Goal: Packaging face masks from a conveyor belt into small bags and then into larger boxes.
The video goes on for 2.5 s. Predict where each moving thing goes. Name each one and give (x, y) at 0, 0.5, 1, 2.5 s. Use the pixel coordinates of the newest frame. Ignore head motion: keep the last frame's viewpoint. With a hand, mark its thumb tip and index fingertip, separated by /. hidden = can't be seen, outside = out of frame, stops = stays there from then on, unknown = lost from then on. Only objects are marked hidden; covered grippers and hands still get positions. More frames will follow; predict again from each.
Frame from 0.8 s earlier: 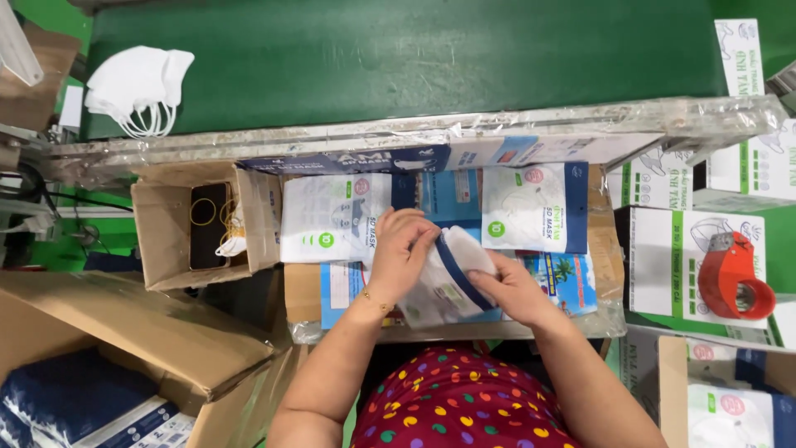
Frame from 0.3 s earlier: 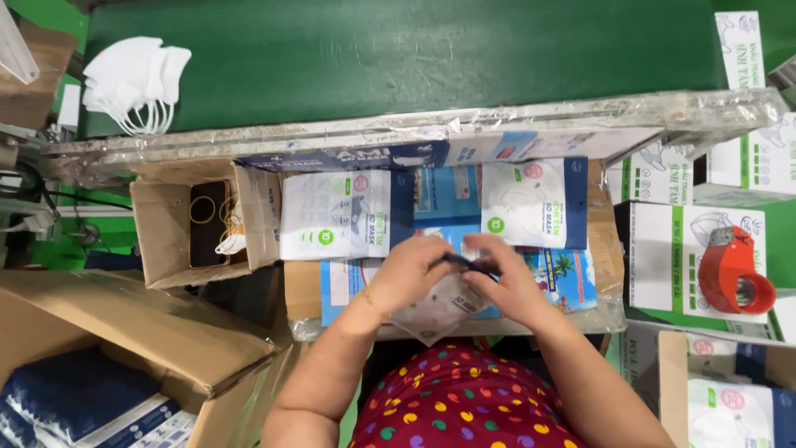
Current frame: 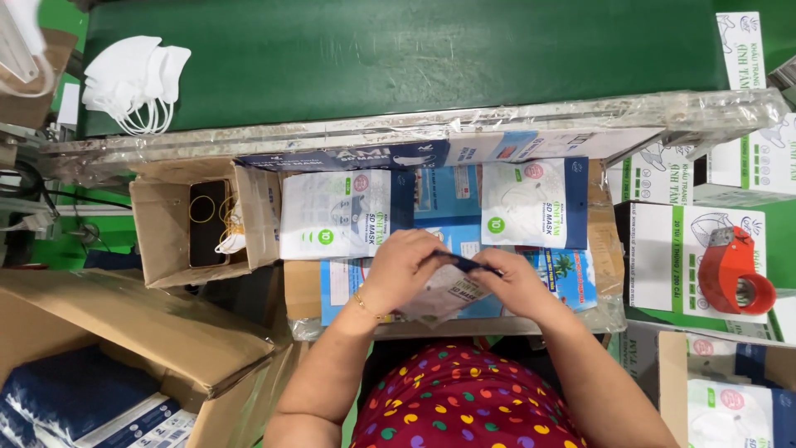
white and navy mask bag with masks: (448, 289) (454, 290) (521, 203) (552, 208)
stack of white face masks: (134, 76) (134, 76) (134, 76) (253, 71)
left hand: (448, 263)/(446, 257) (449, 266)/(449, 260) (429, 251)/(428, 232) (261, 96)/(260, 84)
right hand: (472, 279)/(469, 269) (482, 278)/(476, 271) (497, 238)/(506, 204) (445, 294)/(441, 273)

